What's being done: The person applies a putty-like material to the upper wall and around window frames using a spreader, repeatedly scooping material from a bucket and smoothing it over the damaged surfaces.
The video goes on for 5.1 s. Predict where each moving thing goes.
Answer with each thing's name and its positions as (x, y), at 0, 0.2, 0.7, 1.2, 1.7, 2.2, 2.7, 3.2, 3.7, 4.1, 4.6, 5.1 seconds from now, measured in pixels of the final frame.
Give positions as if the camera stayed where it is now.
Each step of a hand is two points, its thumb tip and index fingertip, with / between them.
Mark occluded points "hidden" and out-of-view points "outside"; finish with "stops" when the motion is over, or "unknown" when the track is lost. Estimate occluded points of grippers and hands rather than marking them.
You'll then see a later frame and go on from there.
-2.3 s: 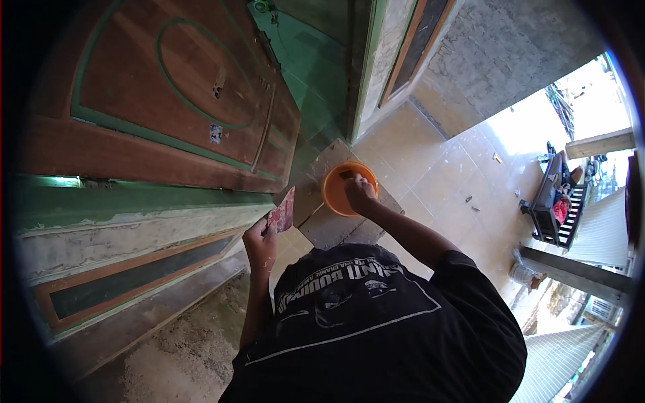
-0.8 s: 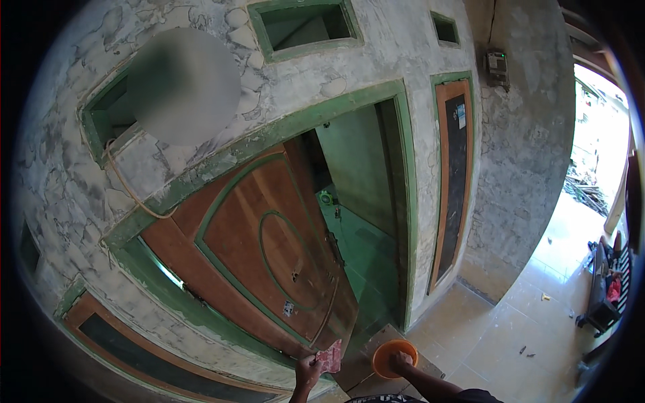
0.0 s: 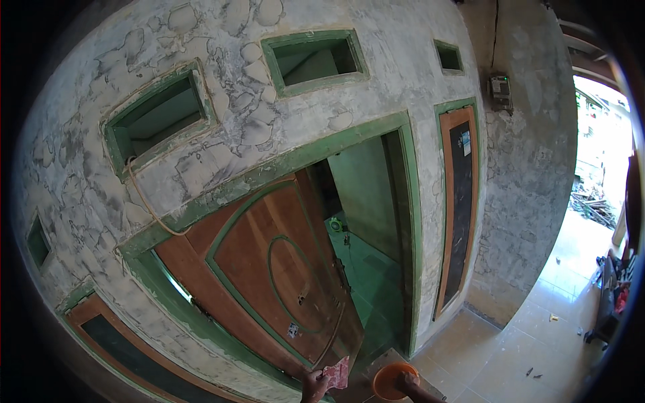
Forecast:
red plastic spreader: (337, 374) (344, 373) (346, 370) (344, 368) (357, 384) (367, 389) (357, 371) (367, 373) (360, 352) (362, 350) (373, 378) (354, 374)
metal putty knife: hidden hidden hidden (406, 378) (403, 391) (395, 386) (407, 381) (399, 389) (407, 381) (406, 374) (415, 361) (411, 368)
left hand: (329, 377)/(329, 377) (334, 376)/(334, 376) (337, 373)/(334, 375) (332, 363)/(332, 371) (346, 380)/(349, 379) (356, 381)/(361, 377) (346, 363)/(352, 357) (356, 365)/(361, 358) (344, 357)/(343, 347) (348, 360)/(348, 350) (358, 373)/(364, 366) (344, 360)/(353, 355)
right hand: (394, 378)/(397, 377) (394, 380)/(397, 379) (392, 382)/(394, 381) (409, 383)/(410, 379) outside/(413, 401) (410, 401)/(409, 388) (432, 391)/(425, 380) (424, 388)/(418, 400) (427, 386)/(421, 398) (426, 382)/(420, 395) (428, 375)/(422, 375) (427, 378)/(432, 364)

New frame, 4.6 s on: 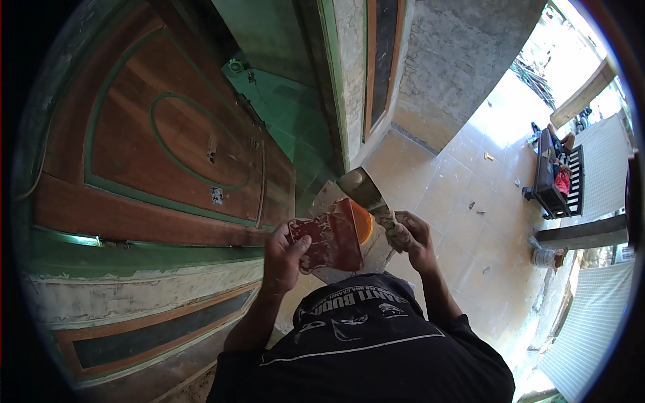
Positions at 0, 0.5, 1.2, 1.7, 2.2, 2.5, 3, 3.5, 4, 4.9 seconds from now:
red plastic spreader: (329, 239) (304, 244) hidden hidden hidden hidden hidden hidden hidden outside
metal putty knife: (375, 205) (370, 214) (345, 200) (345, 192) (348, 185) (354, 178) (353, 173) (366, 168) (368, 169) (366, 71)
left hand: (308, 238)/(312, 225) (283, 229)/(292, 215) unknown
right hand: (398, 225)/(388, 223) (393, 224)/(397, 207) (368, 210)/(364, 196) (364, 201)/(361, 187) (364, 196)/(365, 182) (369, 191)/(370, 177) (369, 187)/(371, 172) (379, 183)/(379, 170) (380, 187)/(381, 172) (404, 107)/(372, 109)

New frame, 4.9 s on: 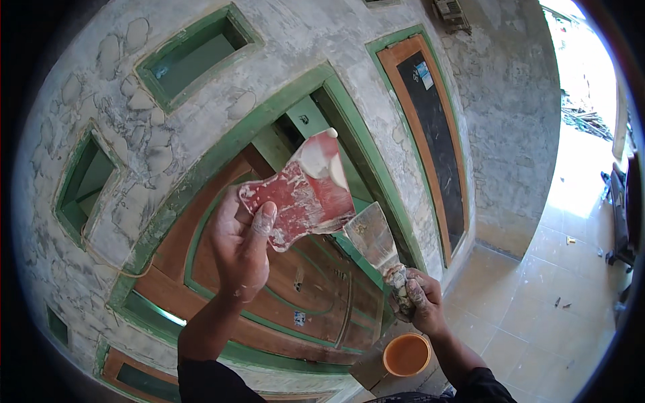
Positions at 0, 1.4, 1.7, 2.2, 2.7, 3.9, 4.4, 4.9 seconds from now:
red plastic spreader: (300, 193) (306, 284) (299, 300) (279, 272) (301, 302) (289, 293) (324, 314) (324, 347)
metal putty knife: (383, 254) (381, 257) (365, 277) (371, 301) (370, 292) (365, 321) (374, 312) (379, 316)
left hand: (270, 204)/(268, 189) (275, 273)/(277, 262) (277, 285)/(277, 274) (254, 282)/(251, 273) (278, 312)/(277, 304) (269, 316)/(261, 307) (307, 332)/(302, 331) (305, 331)/(306, 318)
right hand: (412, 282)/(391, 283) (388, 292)/(389, 271) (397, 290)/(394, 273) (405, 318)/(391, 322) (400, 317)/(387, 321) (396, 340)/(390, 352) (405, 332)/(394, 338) (402, 333)/(400, 311)

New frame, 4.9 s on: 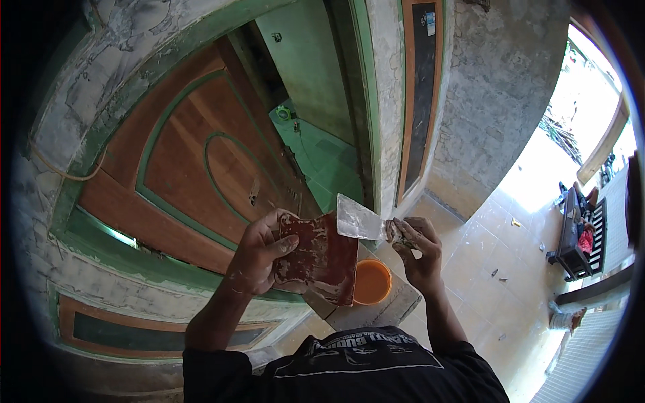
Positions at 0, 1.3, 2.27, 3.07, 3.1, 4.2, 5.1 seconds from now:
red plastic spreader: (319, 257) (317, 248) (315, 263) (236, 208) (231, 204) hidden outside
metal putty knife: (373, 226) (375, 232) (374, 238) (368, 240) (367, 240) (389, 234) (393, 234)
left hand: (297, 236)/(296, 221) (296, 267)/(292, 256) (291, 256)/(286, 240) (211, 212)/(226, 197) (200, 210)/(217, 195) unknown
right hand: (395, 247)/(399, 220) (411, 256)/(394, 266) (395, 264)/(399, 246) (383, 263)/(382, 250) (383, 262)/(381, 250) (397, 255)/(396, 243) (402, 253)/(401, 243)

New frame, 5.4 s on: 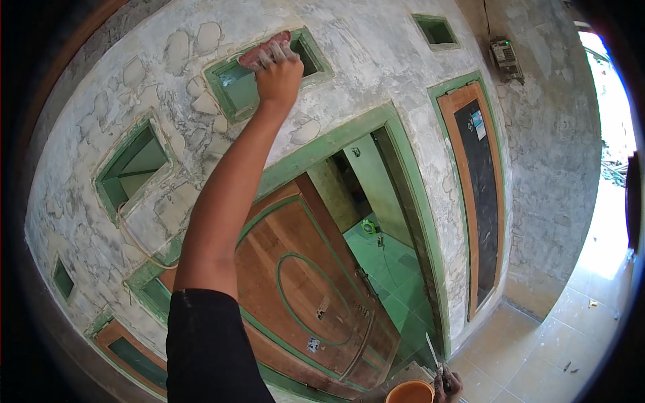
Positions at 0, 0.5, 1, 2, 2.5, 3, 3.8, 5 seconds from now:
red plastic spreader: (263, 50) (263, 74) (249, 48) (271, 68) (262, 56) (253, 46) (359, 185) (323, 352)
metal putty knife: (435, 360) (441, 358) (434, 356) (438, 358) (440, 359) (443, 360) (450, 330) (418, 359)
left hand: (288, 60)/(282, 47) (291, 86)/(287, 87) (279, 54)/(272, 47) (300, 68)/(291, 50) (300, 65)/(291, 49) (291, 50)/(287, 50) (333, 179)/(343, 173) (310, 339)/(316, 334)
right hand: (439, 378)/(442, 368) (444, 376)/(447, 368) (439, 375)/(440, 369) (442, 373)/(442, 369) (444, 373)/(443, 374) (445, 373)/(445, 375) (462, 354)/(448, 362) (429, 382)/(433, 368)

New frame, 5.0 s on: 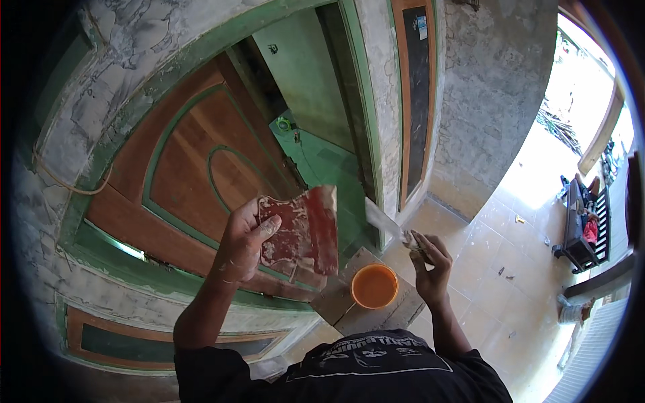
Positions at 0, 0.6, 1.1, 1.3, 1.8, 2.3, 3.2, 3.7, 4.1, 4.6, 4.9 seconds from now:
red plastic spreader: (301, 232) (332, 258) (307, 234) (309, 237) (349, 268) (345, 269) (318, 261) (330, 310) (340, 309) stops
metal putty knife: (394, 229) (387, 248) (367, 257) (364, 261) (376, 247) (369, 246) (350, 248) (378, 287) stops
left hand: (283, 219)/(287, 212) (315, 261)/(318, 253) (299, 257)/(289, 249) (300, 264)/(289, 257) (328, 271)/(327, 270) (330, 266)/(329, 263) (310, 260)/(320, 254) (323, 309)/(322, 304) (331, 307)/(328, 304) (324, 300)/(323, 298) (322, 298)/(321, 298)
right hand: (411, 254)/(413, 236) (417, 272)/(401, 284) (393, 281)/(381, 292) (389, 282)/(377, 291) (406, 268)/(398, 284) (399, 269)/(393, 288) (389, 268)/(381, 289) (390, 288)/(393, 287) (427, 286)/(429, 284) (422, 324)/(432, 324) (423, 325)/(435, 321)

